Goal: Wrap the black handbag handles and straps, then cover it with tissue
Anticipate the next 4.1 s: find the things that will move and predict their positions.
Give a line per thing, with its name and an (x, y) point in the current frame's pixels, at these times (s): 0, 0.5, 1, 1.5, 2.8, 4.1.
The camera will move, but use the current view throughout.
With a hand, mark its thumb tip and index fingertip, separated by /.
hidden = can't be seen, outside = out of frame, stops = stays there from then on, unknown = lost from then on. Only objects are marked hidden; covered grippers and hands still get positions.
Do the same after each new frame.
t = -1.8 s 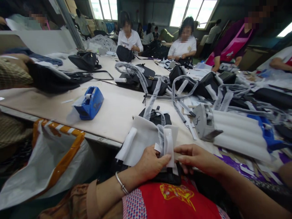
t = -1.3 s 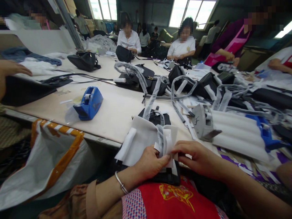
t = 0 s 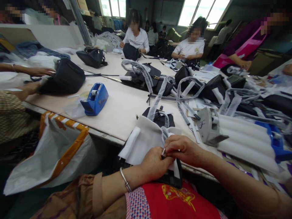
black handbag with white padding: (152, 146) (152, 147) (151, 146) (151, 146) (159, 139) (154, 144)
right hand: (166, 154)/(165, 157) (168, 154)/(166, 157) (167, 159)/(171, 162) (176, 165)/(167, 158) (219, 124)/(217, 125) (175, 157)/(175, 164)

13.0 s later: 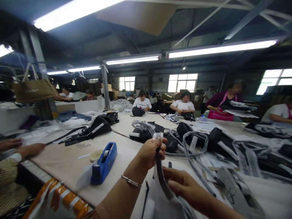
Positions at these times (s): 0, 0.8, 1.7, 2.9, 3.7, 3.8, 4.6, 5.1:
black strap in translucent sleeve: (159, 164) (217, 149) (185, 175) (168, 178) (170, 179) (170, 179) (173, 182) (181, 183)
left hand: (164, 137)/(166, 141) (177, 134)/(173, 125) unknown
right hand: (168, 181)/(161, 182) (211, 148)/(204, 139) (186, 190)/(194, 212) (177, 204)/(177, 215) (180, 204)/(174, 207) (181, 206)/(175, 208) (181, 209)/outside (182, 204)/outside

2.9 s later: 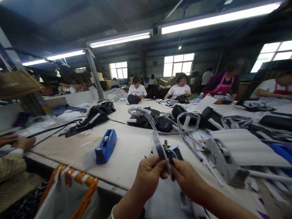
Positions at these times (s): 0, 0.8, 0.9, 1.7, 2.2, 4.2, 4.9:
black strap in translucent sleeve: (160, 149) (162, 150) (162, 150) (165, 152) (171, 151) (168, 156) (172, 162)
left hand: (167, 162)/(170, 169) (170, 167)/(167, 166) (171, 167)/(168, 166) (171, 168)/(170, 172) (172, 168)/(172, 171) (177, 179)/(174, 185) (179, 193)/(176, 197)
right hand: (167, 166)/(167, 173) (170, 167)/(166, 169) (171, 168)/(166, 170) (170, 169)/(173, 178) (171, 165)/(177, 177) (172, 183)/(173, 192) (173, 184)/(174, 193)

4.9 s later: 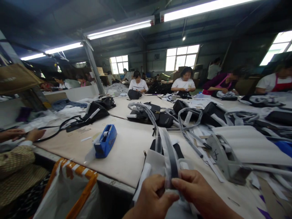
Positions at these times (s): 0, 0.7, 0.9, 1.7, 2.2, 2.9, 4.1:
black strap in translucent sleeve: (171, 159) (169, 161) (163, 161) (161, 167) (158, 167) (156, 168) (156, 161)
left hand: (177, 191)/(173, 194) (174, 191)/(174, 196) (167, 176)/(164, 186) (160, 171)/(160, 186) (163, 175)/(162, 188) (155, 183)/(159, 187) (160, 168)/(160, 173)
right hand: (170, 181)/(172, 190) (173, 176)/(177, 185) (167, 185)/(168, 194) (164, 183)/(165, 190) (165, 189)/(167, 196) (162, 167)/(169, 176) (157, 158)/(162, 164)

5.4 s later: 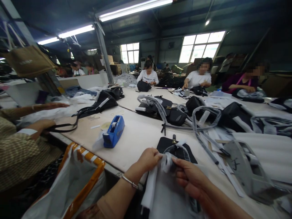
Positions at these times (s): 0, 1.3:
black strap in translucent sleeve: (167, 163) (171, 175)
white tissue strip: (150, 186) (181, 195)
left hand: (162, 155)/(160, 160) (166, 213)/outside
right hand: (172, 159)/(179, 165) (172, 177)/(178, 184)

